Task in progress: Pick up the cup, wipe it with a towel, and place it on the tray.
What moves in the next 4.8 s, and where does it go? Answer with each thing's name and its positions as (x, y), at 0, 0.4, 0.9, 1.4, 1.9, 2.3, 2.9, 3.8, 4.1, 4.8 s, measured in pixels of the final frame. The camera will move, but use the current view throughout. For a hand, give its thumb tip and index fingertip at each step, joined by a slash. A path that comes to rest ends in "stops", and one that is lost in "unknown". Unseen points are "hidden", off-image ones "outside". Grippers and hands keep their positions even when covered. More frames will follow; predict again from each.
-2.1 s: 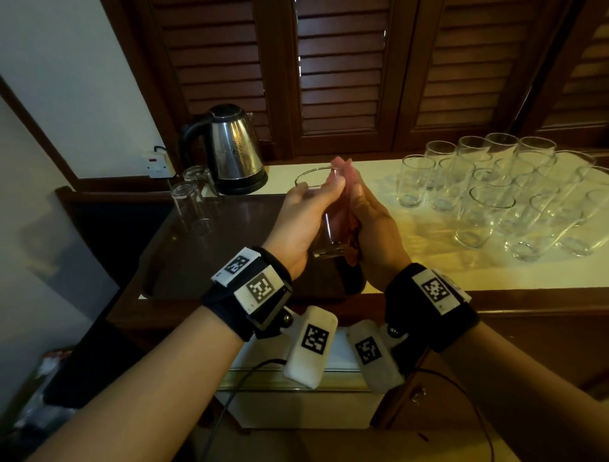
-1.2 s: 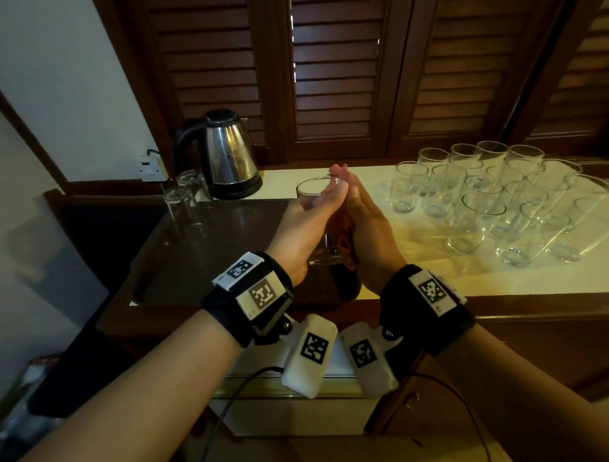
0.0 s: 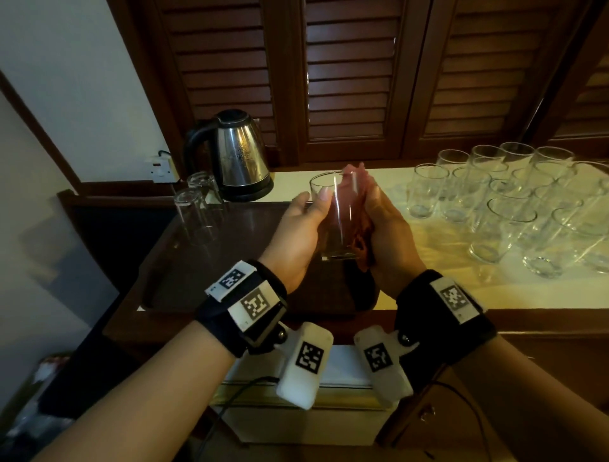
clear drinking glass: (335, 216) (338, 232) (346, 237) (347, 247) (349, 219) (360, 218) (348, 213) (302, 237) (314, 239) (328, 238)
pinkish-red towel: (354, 213) (357, 232) (366, 243) (367, 241) (382, 259) (376, 257) (367, 265) (333, 232) (350, 225) (339, 232)
left hand: (323, 189)/(326, 195) (339, 203)/(351, 213) (355, 202)/(350, 208) (379, 218)/(362, 217) (348, 196)/(338, 188) (374, 241)/(366, 188) (373, 233)/(355, 177) (342, 249)/(339, 213) (350, 248)/(348, 216) (367, 240)/(361, 218)
right hand: (370, 187)/(343, 177) (370, 203)/(335, 201) (380, 207)/(341, 208) (382, 214)/(345, 213) (405, 215)/(358, 220) (383, 205)/(353, 208) (360, 216)/(341, 219) (337, 265)/(312, 237) (370, 225)/(357, 201) (358, 239)/(348, 222)

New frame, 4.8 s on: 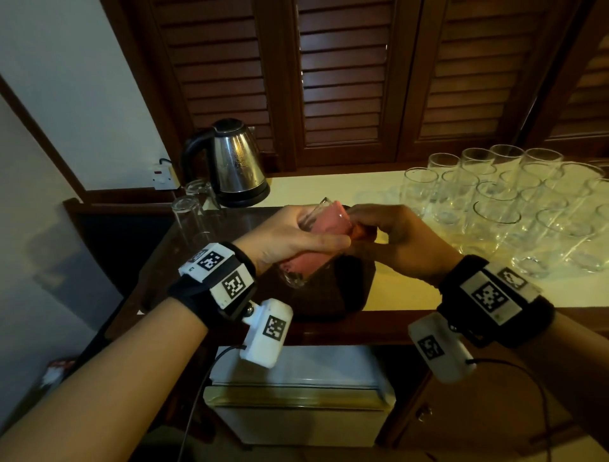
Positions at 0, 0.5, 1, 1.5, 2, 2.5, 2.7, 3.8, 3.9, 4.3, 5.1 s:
clear drinking glass: (313, 243) (319, 238) (323, 193) (322, 186) (319, 192) (323, 192) (315, 189) (294, 202) (292, 208) (278, 214) (271, 207)
pinkish-red towel: (324, 237) (325, 236) (333, 195) (331, 187) (327, 191) (331, 196) (326, 192) (296, 207) (295, 212) (283, 216) (280, 211)
left hand: (348, 245)/(346, 223) (349, 223)/(346, 224) (328, 221)/(327, 178) (314, 200)/(319, 193) (329, 221)/(309, 174) (330, 211)/(314, 168) (322, 207)/(314, 175) (302, 229)/(282, 181) (300, 236)/(284, 184) (285, 233)/(270, 189) (272, 216)/(266, 184)
right hand: (341, 244)/(333, 227) (325, 254)/(331, 229) (332, 219)/(333, 181) (332, 197)/(334, 183) (333, 194)/(337, 173) (337, 200)/(341, 190) (321, 211)/(329, 185) (306, 205)/(305, 196) (297, 204)/(300, 199) (294, 211)/(293, 201) (293, 209)/(284, 199)

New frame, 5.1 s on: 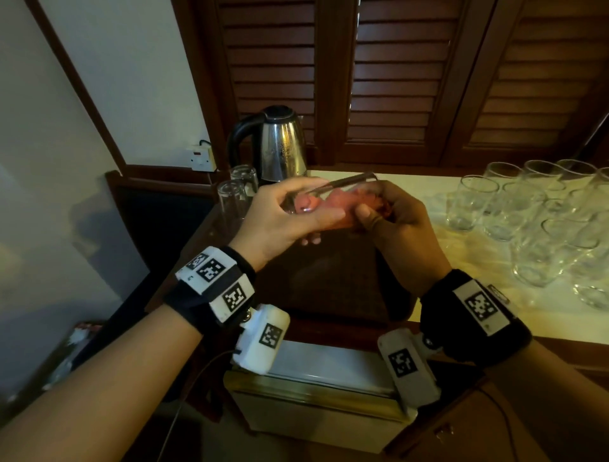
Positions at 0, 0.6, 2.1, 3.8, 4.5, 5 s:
clear drinking glass: (334, 202) hidden hidden (224, 230) stops
clear drinking glass: (470, 203) (470, 203) (470, 203) hidden (366, 202) (388, 207)
pinkish-red towel: (342, 208) hidden hidden hidden (393, 196) (406, 220)

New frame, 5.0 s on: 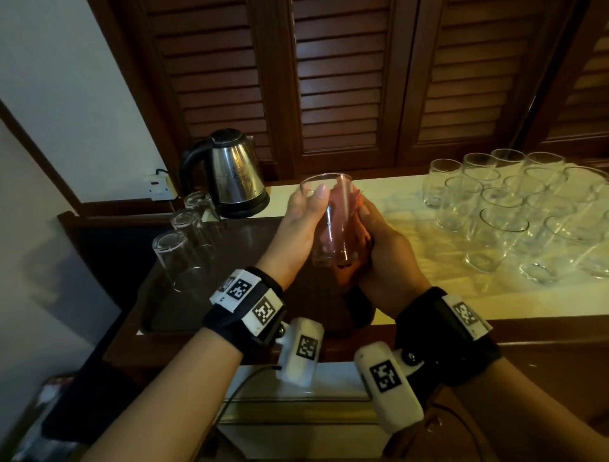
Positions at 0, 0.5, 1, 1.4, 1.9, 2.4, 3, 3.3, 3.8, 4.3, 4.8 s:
clear drinking glass: (330, 220) (339, 226) (341, 224) (333, 232) (338, 226) (338, 225) (338, 226) (331, 231) (340, 226) (342, 230) (351, 230)
pinkish-red towel: (348, 231) (359, 244) (361, 241) (358, 235) (355, 230) (355, 230) (358, 233) (355, 235) (362, 233) (365, 230) (372, 233)
left hand: (330, 177)/(319, 183) (353, 195)/(334, 192) (349, 196)/(347, 196) (354, 197)/(323, 187) (353, 203)/(309, 188) (342, 196)/(336, 195) (336, 201)/(336, 206) (348, 202)/(319, 196) (355, 193)/(318, 185) (359, 194)/(335, 189) (365, 201)/(344, 193)
right hand: (358, 203)/(337, 184) (370, 205)/(334, 206) (371, 203)/(335, 199) (359, 203)/(342, 186) (370, 194)/(355, 191) (368, 203)/(338, 197) (371, 201)/(333, 208) (357, 205)/(332, 203) (368, 200)/(341, 196) (375, 200)/(345, 196) (386, 205)/(351, 202)

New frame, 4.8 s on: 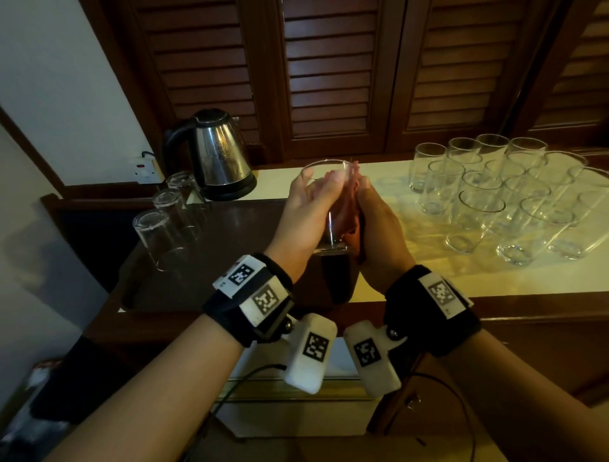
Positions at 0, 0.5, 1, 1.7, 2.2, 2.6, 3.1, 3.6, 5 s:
clear drinking glass: (328, 207) (340, 205) (347, 206) (338, 206) (340, 204) (346, 197) (355, 198) (362, 202) (386, 201)
pinkish-red towel: (349, 210) (357, 207) (366, 211) (360, 213) (360, 209) (366, 202) (375, 198) (378, 202) (406, 215)
left hand: (341, 176)/(323, 171) (343, 178)/(340, 179) (350, 183)/(352, 186) (352, 185)/(330, 182) (350, 176)/(331, 176) (360, 170)/(341, 167) (364, 168)/(362, 173) (374, 160)/(373, 174) (409, 226)/(379, 180)
right hand: (362, 181)/(329, 179) (368, 175)/(335, 177) (382, 178)/(342, 184) (367, 181)/(338, 184) (368, 178)/(339, 178) (375, 170)/(352, 164) (386, 167)/(356, 167) (393, 167)/(361, 166) (411, 185)/(384, 187)

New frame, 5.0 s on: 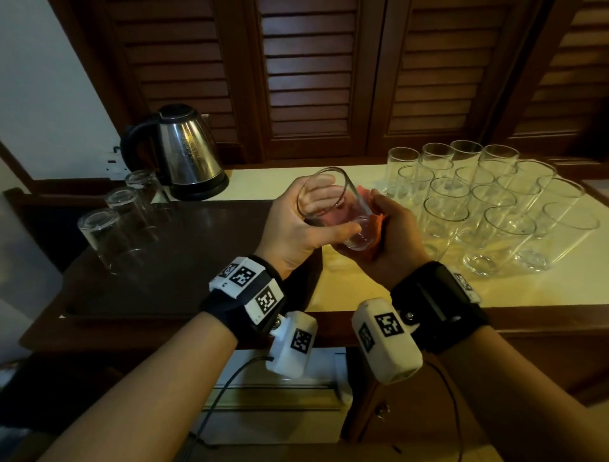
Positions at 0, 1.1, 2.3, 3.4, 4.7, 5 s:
clear drinking glass: (338, 208) (298, 238) (260, 249) (254, 226) (267, 216) (262, 206)
pinkish-red towel: (364, 222) (340, 180) (279, 253) (262, 234) (267, 220) (267, 215)
left hand: (359, 234)/(333, 185) (327, 245)/(323, 212) (291, 266)/(303, 230) (256, 246)/(274, 236) (269, 249)/(260, 186) (264, 235)/(262, 209)
right hand: (369, 190)/(342, 192) (347, 184)/(343, 157) (303, 246)/(272, 233) (264, 241)/(257, 207) (273, 227)/(271, 210) (274, 235)/(267, 202)

